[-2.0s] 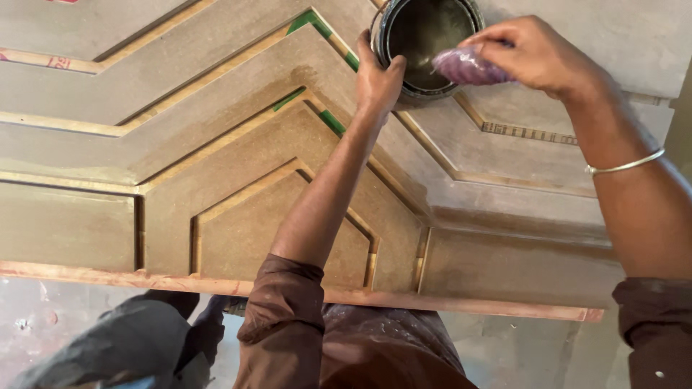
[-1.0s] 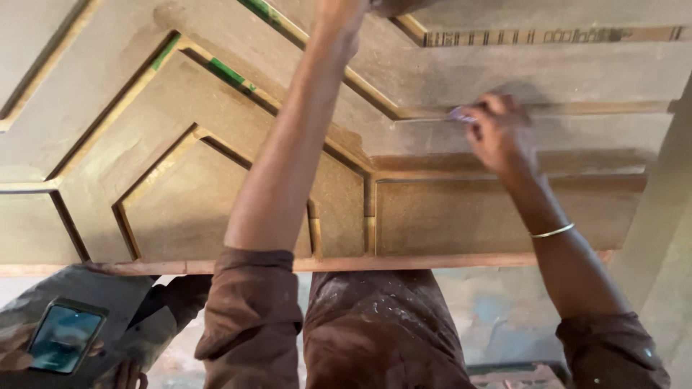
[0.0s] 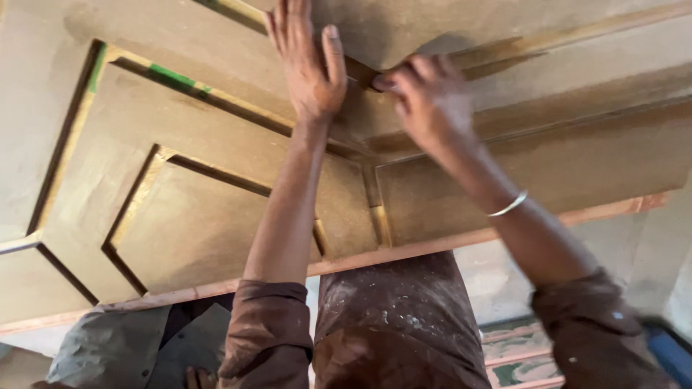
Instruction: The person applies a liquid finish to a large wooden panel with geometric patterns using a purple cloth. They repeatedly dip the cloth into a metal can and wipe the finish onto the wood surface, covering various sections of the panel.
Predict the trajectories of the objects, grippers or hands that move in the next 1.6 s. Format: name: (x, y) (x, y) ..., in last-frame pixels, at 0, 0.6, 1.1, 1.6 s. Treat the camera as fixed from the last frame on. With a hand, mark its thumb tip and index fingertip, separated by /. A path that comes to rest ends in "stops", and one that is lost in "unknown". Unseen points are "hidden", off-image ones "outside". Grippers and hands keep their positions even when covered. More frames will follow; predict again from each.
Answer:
left hand: (328, 27)/outside (481, 60)/(469, 16) (534, 53)/(523, 6) (533, 53)/(525, 10)
right hand: (405, 92)/(403, 78) (520, 68)/(524, 59) unknown

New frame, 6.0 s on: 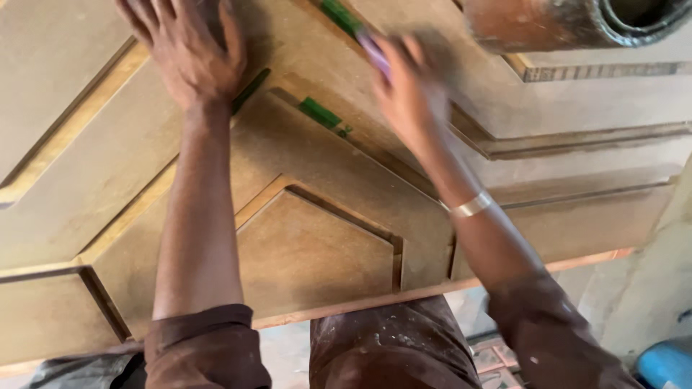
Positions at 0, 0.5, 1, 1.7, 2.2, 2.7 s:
purple cloth: (374, 52) (468, 114) (544, 119) (622, 125) (662, 138) (517, 141)
left hand: (218, 7)/outside (222, 5)/outside (220, 3)/outside (399, 121)/(395, 85) (449, 153)/(439, 121) (461, 161)/(457, 139)
right hand: (380, 72)/(381, 43) (456, 141)/(468, 106) unknown

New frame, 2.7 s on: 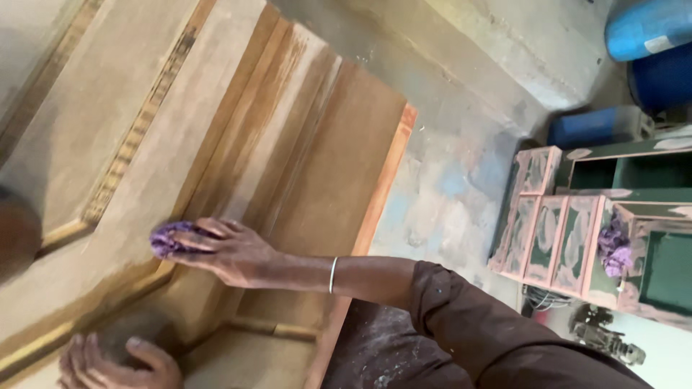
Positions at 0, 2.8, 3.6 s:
left hand: (126, 346)/(98, 343) outside outside

